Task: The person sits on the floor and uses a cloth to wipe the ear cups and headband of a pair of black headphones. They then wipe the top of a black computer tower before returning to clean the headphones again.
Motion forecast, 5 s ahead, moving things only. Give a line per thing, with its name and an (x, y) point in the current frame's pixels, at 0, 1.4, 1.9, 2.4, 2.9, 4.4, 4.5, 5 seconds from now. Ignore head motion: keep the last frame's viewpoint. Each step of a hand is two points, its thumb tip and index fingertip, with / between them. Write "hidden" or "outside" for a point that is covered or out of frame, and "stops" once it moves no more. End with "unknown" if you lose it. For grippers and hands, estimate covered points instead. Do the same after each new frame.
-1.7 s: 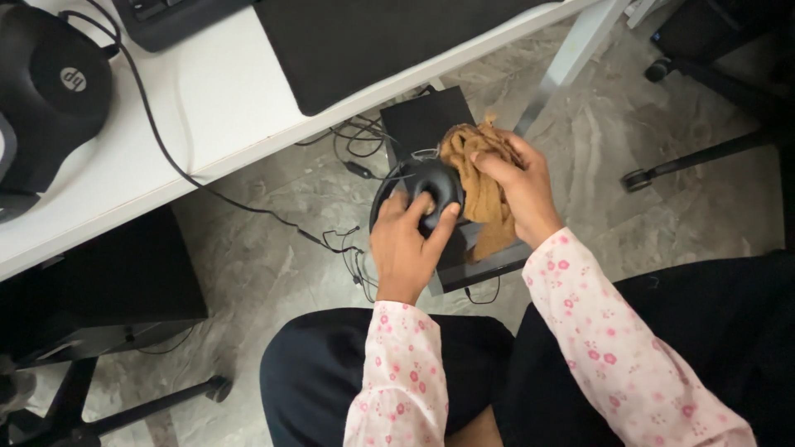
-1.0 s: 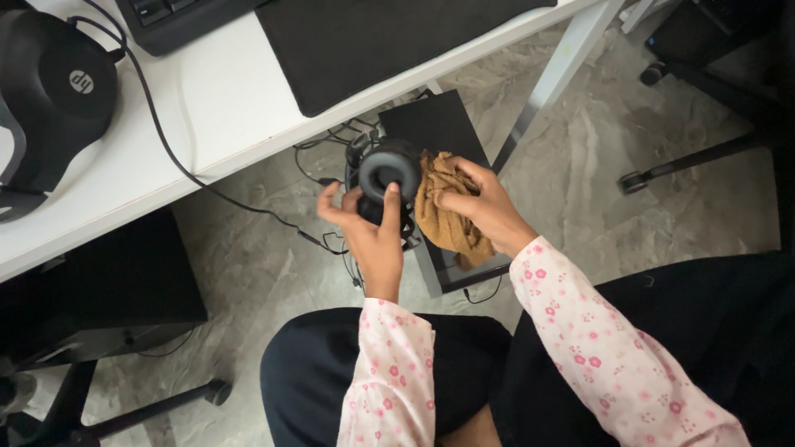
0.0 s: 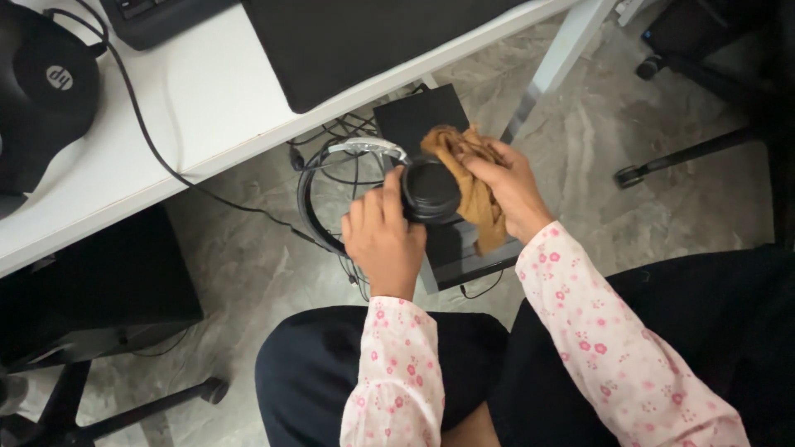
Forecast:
black boAt headphones: (391, 192) (399, 191) (401, 190) (419, 205) (387, 212) (374, 215) (368, 211) (383, 188)
brown cleaning cloth: (472, 184) (460, 184) (471, 169) (480, 200) (432, 221) (479, 210) (474, 219) (473, 194)
left hand: (401, 214)/(394, 167) (438, 199)/(390, 167) (450, 216)/(419, 163) (465, 240)/(439, 180) (398, 190)/(385, 169) (387, 180)/(375, 200) (380, 180)/(373, 202) (389, 178)/(372, 196)
right hand: (468, 155)/(461, 143) (460, 156)/(450, 143) (468, 149)/(472, 125) (446, 193)/(446, 186) (409, 235)/(424, 200) (443, 207)/(444, 140) (441, 223)/(426, 164) (467, 166)/(457, 142)

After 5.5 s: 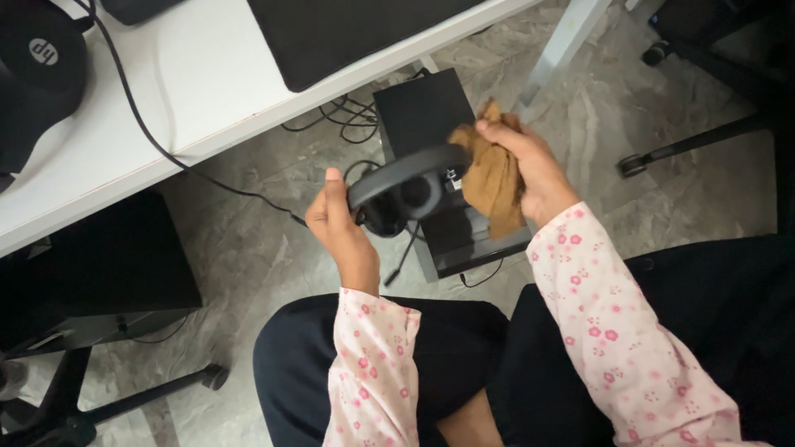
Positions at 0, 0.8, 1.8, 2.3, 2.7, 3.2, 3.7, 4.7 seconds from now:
black boAt headphones: (404, 189) (410, 208) (460, 148) (446, 111) (431, 132) (425, 162) (446, 171) (369, 175)
brown cleaning cloth: (492, 171) (506, 218) (581, 170) (553, 156) (546, 168) (550, 178) (560, 178) (438, 180)
left hand: (332, 174)/(348, 212) (307, 188)/(321, 188) (344, 199)/(324, 194) (393, 184)/(365, 158) (428, 174)/(391, 150) (384, 193)/(363, 184) (367, 182)/(364, 152) (321, 215)/(350, 224)
right hand: (486, 124)/(480, 118) (487, 209)/(467, 172) (619, 131)/(543, 127) (578, 104)/(556, 93) (558, 117)/(531, 105) (565, 132)/(534, 115) (566, 145)/(544, 123) (436, 150)/(456, 145)

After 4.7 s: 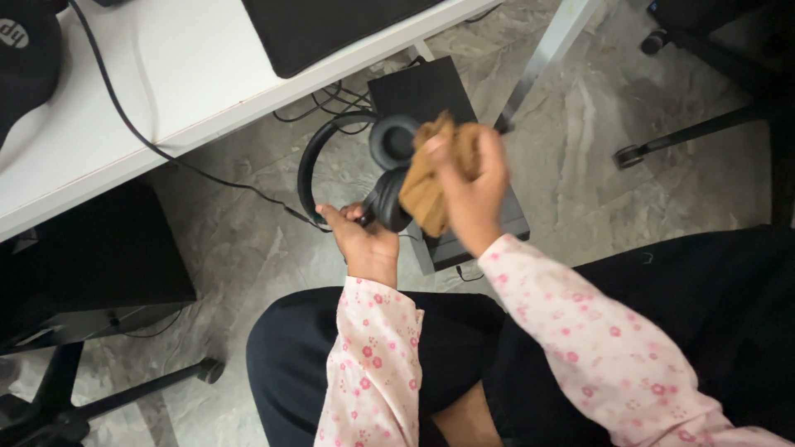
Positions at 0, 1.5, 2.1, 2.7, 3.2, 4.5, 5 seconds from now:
black boAt headphones: (366, 168) (397, 223) (368, 172) (371, 183) (406, 187) (414, 170) (411, 179)
brown cleaning cloth: (435, 171) (422, 199) (473, 151) (443, 204) (473, 165) (447, 164) (404, 177)
left hand: (318, 208)/(347, 217) (366, 194)/(391, 202) (371, 165)/(380, 165) (426, 199)/(416, 186) (471, 221)/(458, 211) (436, 174)/(422, 152) (365, 172)/(389, 164)
right hand: (433, 140)/(454, 136) (414, 190)/(425, 183) (520, 116)/(475, 110) (416, 184)/(414, 167) (459, 145)/(452, 116) (425, 146)/(434, 139) (395, 185)/(396, 156)

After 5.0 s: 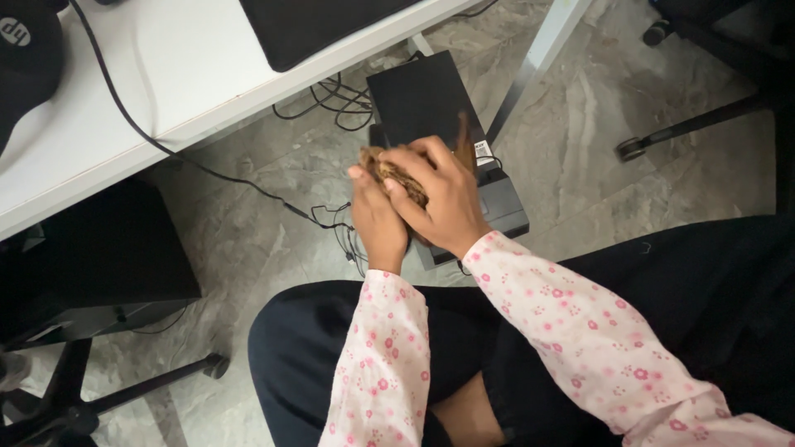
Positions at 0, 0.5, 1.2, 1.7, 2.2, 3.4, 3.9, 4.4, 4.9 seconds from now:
black boAt headphones: (408, 176) (406, 185) (409, 165) (442, 172) (430, 190) (417, 169) (384, 147) (383, 156) (374, 152)
brown cleaning cloth: (400, 174) (440, 169) (424, 138) (445, 150) (430, 153) (451, 182) (459, 144) (478, 135) (441, 184)
left hand: (361, 170)/(385, 162) (441, 184)/(404, 197) (406, 165)/(397, 209) (413, 175)/(416, 215) (444, 178)/(430, 189) (437, 189)/(425, 205) (407, 170)/(397, 197) (395, 166)/(376, 200) (401, 174)/(390, 191)
right hand: (391, 182)/(392, 154) (451, 122)/(448, 117) (416, 160)/(448, 90) (457, 137)/(466, 117) (441, 153)/(438, 133) (445, 121)/(424, 145) (500, 83)/(447, 98) (503, 93)/(489, 78) (418, 153)/(418, 143)

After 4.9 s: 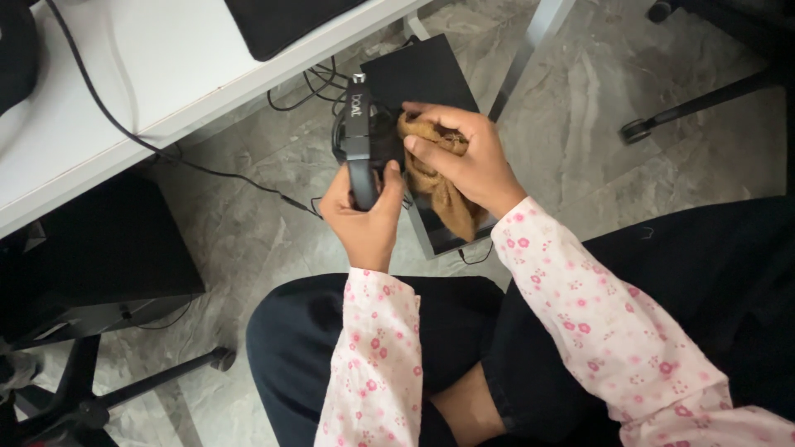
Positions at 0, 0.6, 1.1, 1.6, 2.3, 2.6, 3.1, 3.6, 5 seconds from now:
black boAt headphones: (366, 143) (365, 142) (362, 142) (339, 147) (332, 169) outside outside outside outside
brown cleaning cloth: (437, 174) (425, 158) (428, 159) (460, 159) (537, 135) (556, 131) (543, 138) (540, 142) (466, 187)
left hand: (395, 165)/(385, 182) (393, 165)/(382, 175) (389, 167)/(377, 186) (358, 155)/(355, 170) (321, 187)/(310, 199) outside outside outside (51, 41)/outside
right hand: (412, 142)/(413, 132) (407, 168)/(394, 155) (401, 165)/(390, 154) (469, 100)/(464, 86) (604, 74)/(604, 67) (619, 84)/(614, 82) (612, 88)/(612, 85) (604, 89)/(602, 82) (464, 234)/(442, 175)

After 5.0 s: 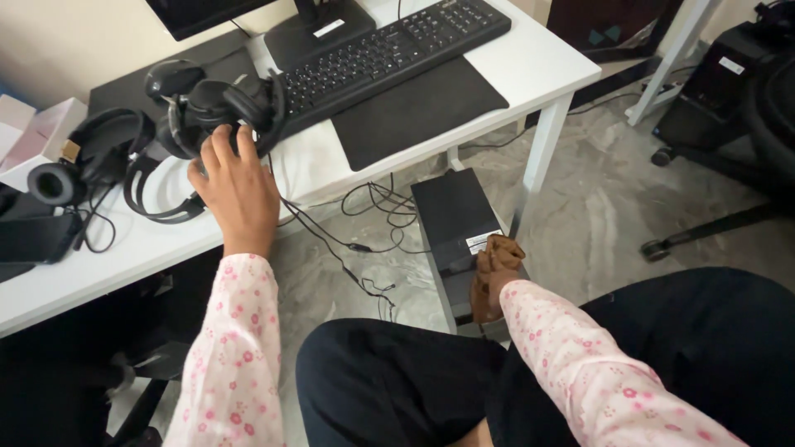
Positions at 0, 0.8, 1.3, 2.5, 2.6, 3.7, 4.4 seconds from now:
black boAt headphones: (230, 109) (296, 145) stops
brown cleaning cloth: (493, 271) (500, 276) (470, 259) (471, 205) (469, 204) (442, 214) (474, 202)
left hand: (265, 165)/(245, 125) (442, 272)/(449, 253) (476, 304)/(469, 290) (464, 243)/(440, 235) (463, 243)/(440, 235) (471, 239)/(436, 241) (479, 237)/(436, 238)
right hand: (493, 310)/(473, 261) (501, 296)/(486, 271) (480, 313)/(467, 288) (462, 238)/(465, 213) (460, 238)/(463, 212) (435, 231)/(430, 204) (473, 212)/(474, 188)

